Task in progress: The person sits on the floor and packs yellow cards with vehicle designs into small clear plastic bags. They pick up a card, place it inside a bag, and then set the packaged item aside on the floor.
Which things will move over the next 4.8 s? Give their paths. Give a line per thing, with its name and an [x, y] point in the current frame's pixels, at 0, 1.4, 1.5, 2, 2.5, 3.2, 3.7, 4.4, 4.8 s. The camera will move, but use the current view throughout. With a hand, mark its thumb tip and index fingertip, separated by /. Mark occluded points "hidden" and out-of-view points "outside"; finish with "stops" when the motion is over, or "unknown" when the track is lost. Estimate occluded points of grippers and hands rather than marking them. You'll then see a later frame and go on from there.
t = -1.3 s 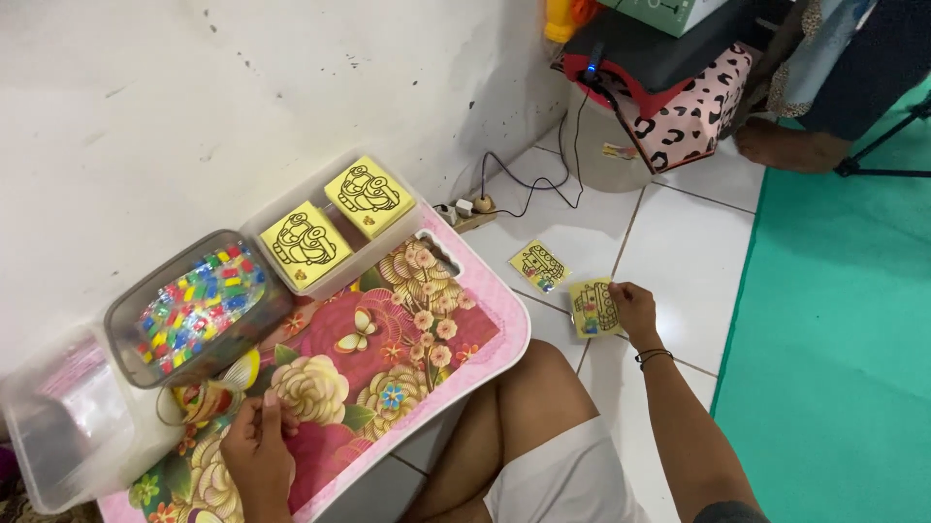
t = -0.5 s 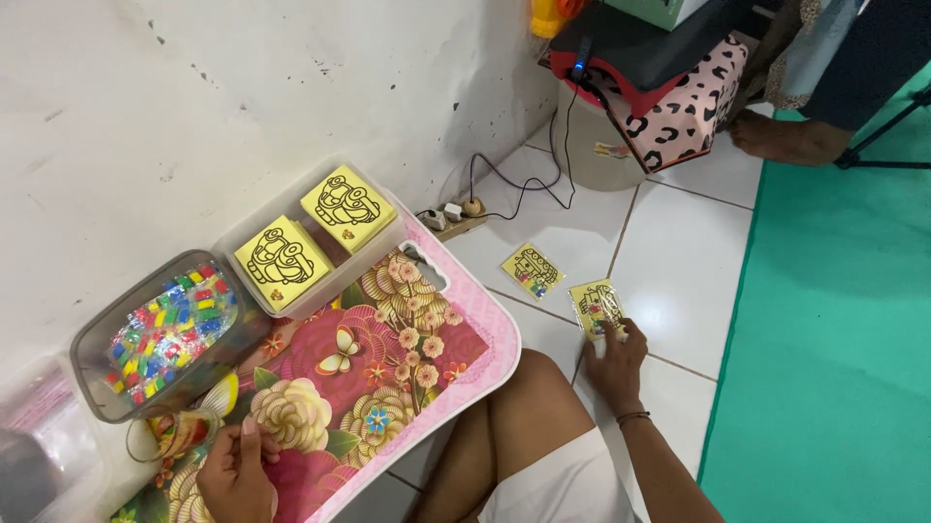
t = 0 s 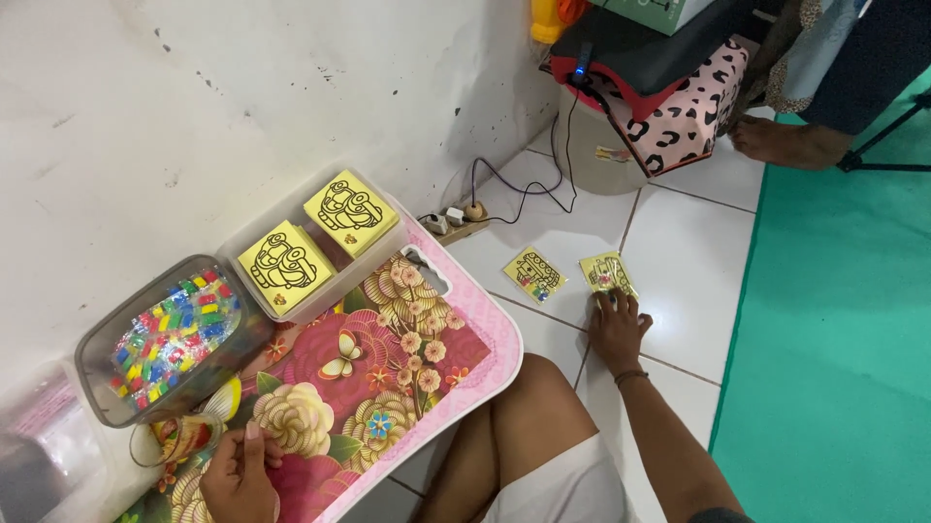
bagged yellow picture card: [608, 279] [581, 250] [580, 249] [442, 377] stops
left hand: [253, 429]/[268, 439] [255, 431]/[271, 443] [257, 431]/[270, 443] [258, 429]/[274, 440] [259, 437]/[273, 440] [197, 469]/[242, 475] [104, 482]/[143, 476] [150, 451]/[156, 444] [26, 480]/[61, 454]
right hand: [598, 312]/[597, 295] [559, 289]/[574, 272] [559, 288]/[574, 272] [573, 288]/[585, 272] [529, 260]/[531, 236] [274, 426]/[249, 398] [314, 424]/[324, 414] [298, 433]/[307, 424] [277, 445]/[284, 435]

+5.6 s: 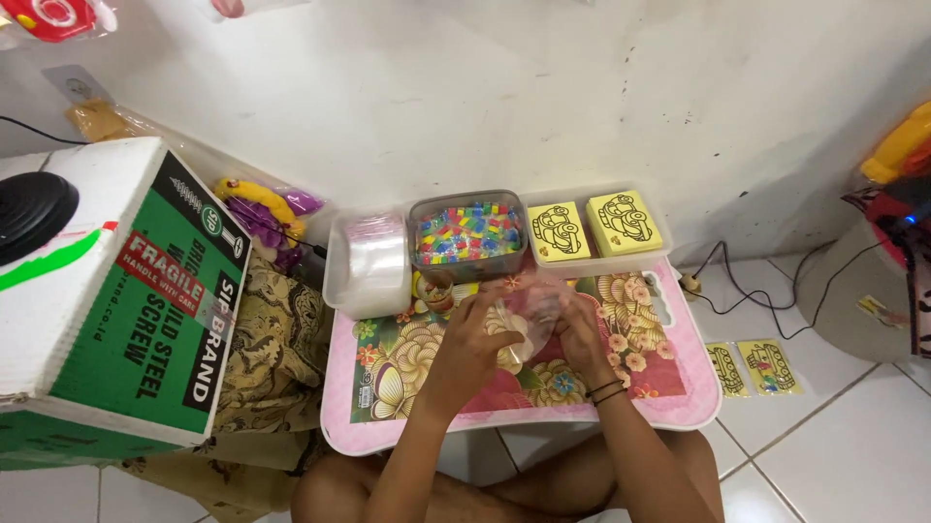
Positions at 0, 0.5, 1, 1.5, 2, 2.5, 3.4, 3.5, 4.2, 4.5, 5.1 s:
small clear plastic bag: [525, 320] [518, 301] [516, 307] [522, 298] [513, 297] [504, 300] [511, 303] stops
left hand: [499, 333]/[520, 342] [492, 360]/[470, 308] [524, 339]/[495, 296] [496, 309]/[501, 312] [484, 305]/[490, 315] [468, 298]/[476, 317] [477, 300]/[482, 313] [475, 298]/[480, 315] [475, 303]/[488, 321] [452, 292]/[479, 327] [477, 302]/[476, 312]
right hand: [561, 295]/[535, 294] [541, 301]/[534, 294] [544, 300]/[539, 297] [555, 288]/[546, 296] [550, 291]/[543, 292] [552, 289]/[544, 290] [551, 287]/[545, 294] [551, 287]/[546, 296] [538, 298]/[520, 288] [549, 297]/[525, 281] [552, 295]/[527, 274]

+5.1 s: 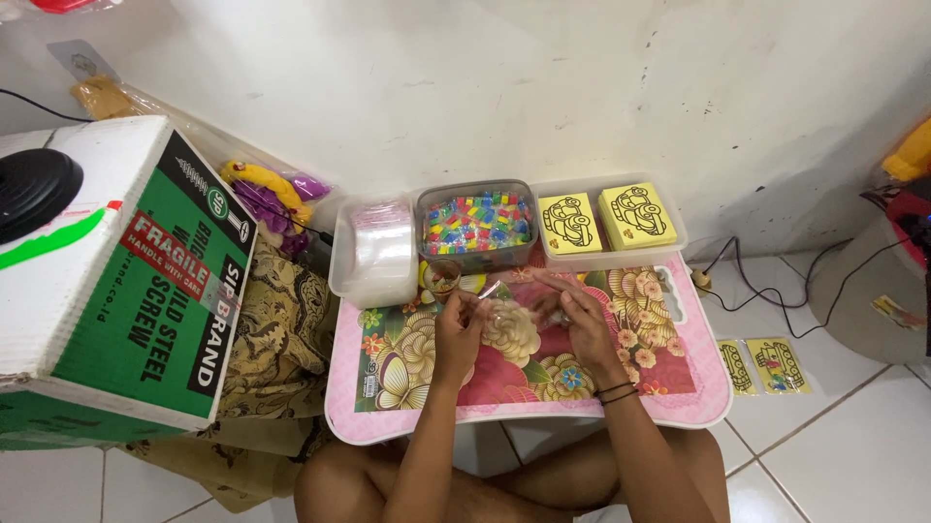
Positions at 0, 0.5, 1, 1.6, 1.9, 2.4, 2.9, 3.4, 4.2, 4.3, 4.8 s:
small clear plastic bag: [524, 304] [523, 302] [523, 299] [523, 300] [524, 302] [525, 296] [518, 286] [511, 274] [512, 275] [514, 274] [516, 284]
yellow card with car drawing: [637, 214] [637, 214] [637, 214] [637, 214] [637, 214] [637, 214] [637, 214] [634, 203] [640, 206] [641, 209] [608, 277]
left hand: [485, 300]/[484, 310] [479, 298]/[485, 307] [474, 296]/[480, 311] [465, 301]/[480, 318] [500, 314]/[497, 315] [492, 305]/[496, 312] [486, 302]/[490, 311] [481, 301]/[489, 306] [481, 299]/[491, 307] [481, 299]/[492, 306] [472, 296]/[483, 309]
right hand: [563, 293]/[537, 272] [551, 299]/[535, 273] [567, 294]/[550, 269] [574, 284]/[545, 286] [570, 288]/[542, 293] [615, 285]/[581, 271] [607, 261]/[602, 253] [619, 239]/[630, 230] [625, 238]/[628, 233] [647, 225]/[642, 208] [630, 268]/[617, 241]

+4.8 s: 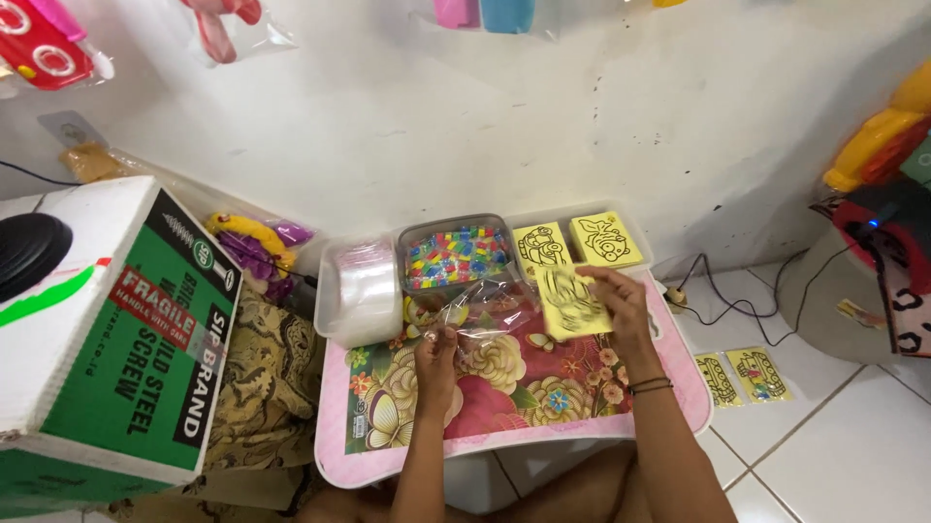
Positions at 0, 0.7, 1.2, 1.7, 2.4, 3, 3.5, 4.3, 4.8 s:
small clear plastic bag: [490, 314] [484, 311] [489, 313] [488, 313] [495, 317] [493, 317] [495, 324] [499, 333] [498, 332]
yellow card with car drawing: [573, 301] [566, 301] [569, 304] [568, 307] [566, 310] [564, 312] [564, 312] [552, 325] [550, 327]
left hand: [450, 329]/[462, 341] [452, 328]/[461, 340] [459, 331]/[467, 345] [458, 332]/[468, 342] [468, 334]/[473, 342] [465, 331]/[472, 336] [473, 337]/[477, 342] [483, 337]/[490, 355] [463, 333]/[494, 347]
right hand: [593, 291]/[580, 266] [574, 307]/[590, 284] [581, 306]/[592, 282] [581, 307]/[590, 283] [581, 309]/[587, 283] [579, 311]/[586, 286] [577, 310]/[585, 286] [567, 313]/[570, 297] [549, 327]/[562, 294]

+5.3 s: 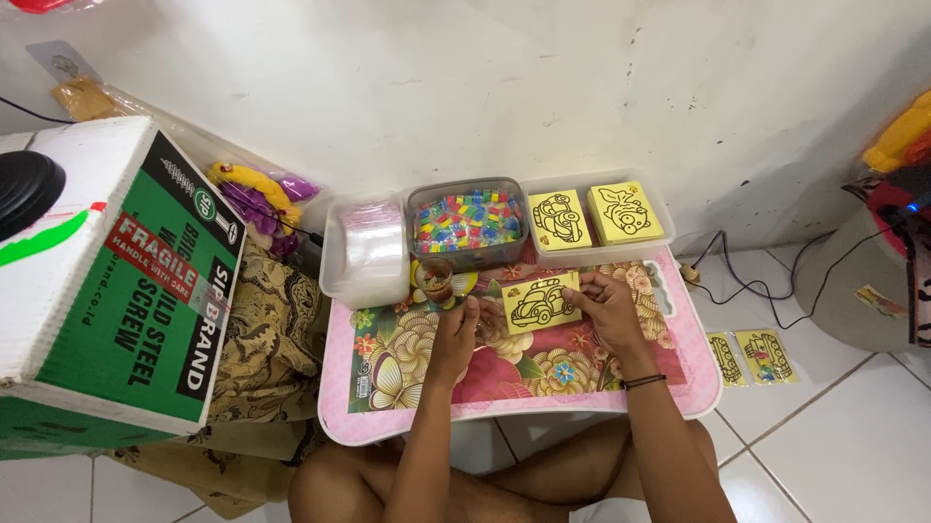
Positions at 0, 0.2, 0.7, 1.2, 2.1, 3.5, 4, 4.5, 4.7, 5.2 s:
yellow card with car drawing: [541, 301] [540, 301] [534, 298] [529, 299] [524, 296] [514, 300] stops
left hand: [477, 298]/[503, 314] [501, 312]/[504, 315] stops
right hand: [560, 292]/[569, 285] [566, 287]/[568, 284] [556, 296]/[564, 279] [559, 295]/[566, 279] [561, 297]/[565, 277] [555, 302]/[553, 283] [556, 303]/[552, 285] [558, 303]/[552, 287] [555, 304]/[547, 291] [558, 310]/[552, 302]

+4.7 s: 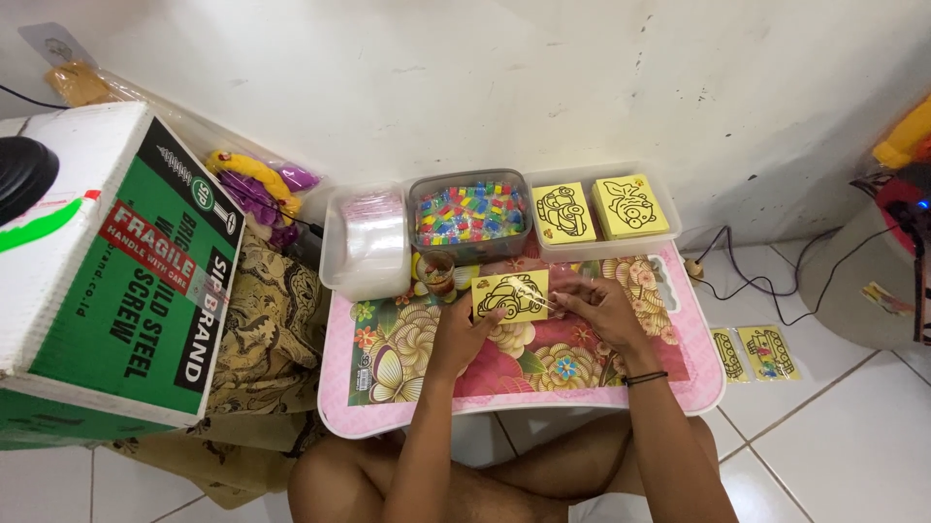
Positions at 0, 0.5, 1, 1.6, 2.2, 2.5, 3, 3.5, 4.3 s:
left hand: [502, 318]/[497, 298] [504, 313]/[499, 297] [507, 316]/[500, 300] [492, 307]/[497, 305] [487, 300]/[495, 323] [492, 302]/[496, 329] [479, 297]/[494, 314] [480, 297]/[492, 315] [482, 295]/[494, 322]
right hand: [558, 299]/[551, 286] [561, 305]/[555, 297] [561, 303]/[553, 295] [559, 304]/[552, 290] [561, 302]/[551, 287] [561, 303]/[552, 283] [562, 289]/[555, 291] [561, 295]/[552, 294] [565, 293]/[561, 259]

